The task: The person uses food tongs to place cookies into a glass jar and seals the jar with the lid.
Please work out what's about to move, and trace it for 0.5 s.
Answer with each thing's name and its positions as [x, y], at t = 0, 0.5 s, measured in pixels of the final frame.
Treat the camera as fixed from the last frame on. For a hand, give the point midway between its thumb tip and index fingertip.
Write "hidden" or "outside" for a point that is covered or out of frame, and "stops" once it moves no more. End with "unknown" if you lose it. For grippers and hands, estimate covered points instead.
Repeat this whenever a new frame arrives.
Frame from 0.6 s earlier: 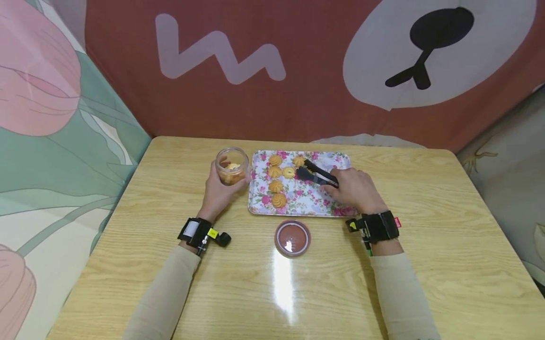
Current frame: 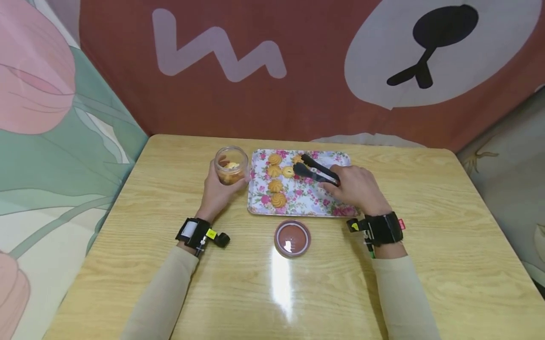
black food tongs: [317, 171] [302, 170]
pale yellow cookie: [304, 165] [289, 165]
right hand: [329, 184] [316, 183]

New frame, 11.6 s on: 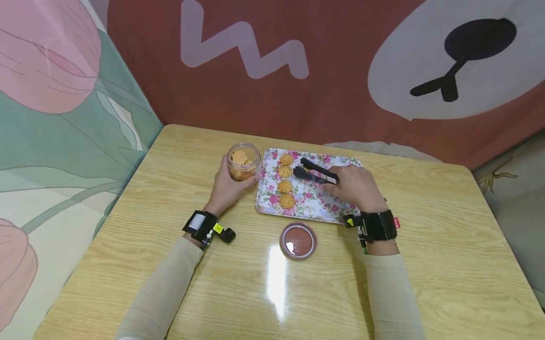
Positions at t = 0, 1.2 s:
black food tongs: [317, 174] [290, 149]
pale yellow cookie: [303, 170] [274, 142]
right hand: [327, 184] [300, 162]

